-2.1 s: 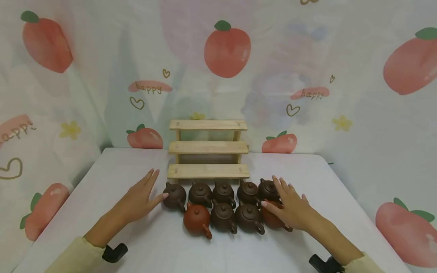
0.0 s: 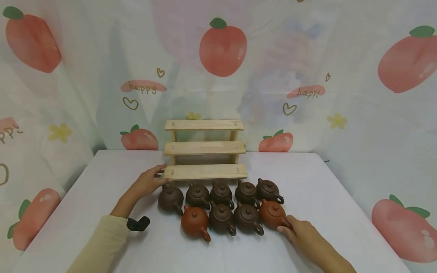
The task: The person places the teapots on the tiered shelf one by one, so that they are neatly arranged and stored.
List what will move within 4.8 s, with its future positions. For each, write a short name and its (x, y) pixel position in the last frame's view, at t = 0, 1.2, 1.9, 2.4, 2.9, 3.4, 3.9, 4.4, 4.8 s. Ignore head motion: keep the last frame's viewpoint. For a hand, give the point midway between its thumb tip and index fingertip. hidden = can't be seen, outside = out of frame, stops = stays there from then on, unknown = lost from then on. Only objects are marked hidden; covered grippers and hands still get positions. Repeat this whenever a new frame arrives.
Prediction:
red-brown clay teapot: (272, 215) (273, 212) (271, 188) (262, 160) (252, 139) (243, 122) (237, 117) (233, 116) (233, 118)
right hand: (289, 228) (292, 226) (289, 203) (279, 174) (267, 152) (258, 132) (251, 126) (246, 125) (245, 126)

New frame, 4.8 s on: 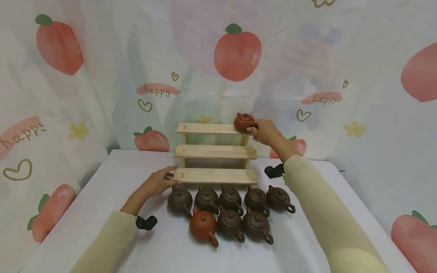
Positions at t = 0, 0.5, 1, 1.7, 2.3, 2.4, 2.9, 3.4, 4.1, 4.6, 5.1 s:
right hand: (257, 131) (259, 132) (265, 145) (284, 171) (291, 195) (292, 198) (294, 212) (294, 213) (294, 213) (295, 212) (297, 209)

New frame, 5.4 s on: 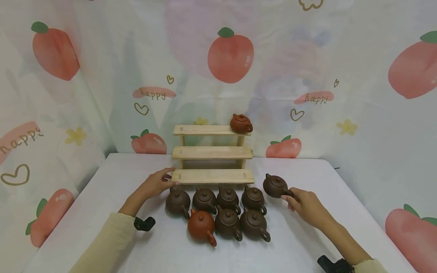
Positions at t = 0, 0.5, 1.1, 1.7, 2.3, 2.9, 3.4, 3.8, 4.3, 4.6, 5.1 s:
dark brown clay teapot: (275, 186) (266, 173) (247, 159) (233, 142) (223, 129) (218, 123) stops
right hand: (292, 200) (282, 187) (263, 172) (248, 155) (238, 139) (230, 132) (229, 131) (229, 130) (235, 143) (246, 159) (264, 193)

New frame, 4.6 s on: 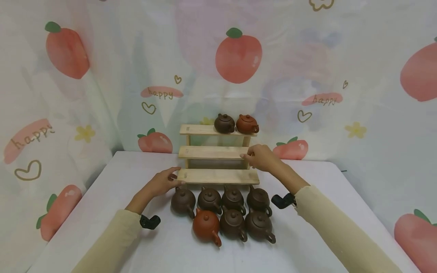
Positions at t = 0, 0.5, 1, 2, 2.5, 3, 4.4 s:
dark brown clay teapot: (258, 199) (258, 199) (258, 199) (259, 199) (259, 199) (259, 200) (248, 179)
right hand: (252, 160) (269, 194) (274, 211) (276, 212) (277, 212) (277, 212) (264, 192)

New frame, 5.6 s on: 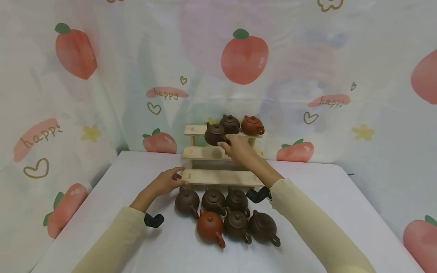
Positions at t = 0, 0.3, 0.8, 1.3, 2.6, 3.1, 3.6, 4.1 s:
dark brown clay teapot: (215, 134) (212, 125) (207, 121) stops
right hand: (229, 147) (224, 137) (219, 126) (216, 126) (255, 168) (277, 225) (276, 241) (284, 236)

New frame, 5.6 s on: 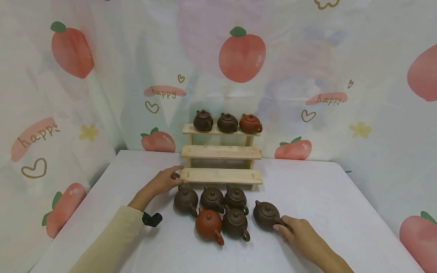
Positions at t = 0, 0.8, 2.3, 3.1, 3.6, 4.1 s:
dark brown clay teapot: (266, 215) (267, 172) (251, 148) stops
right hand: (285, 229) (285, 186) (266, 160) (254, 210) stops

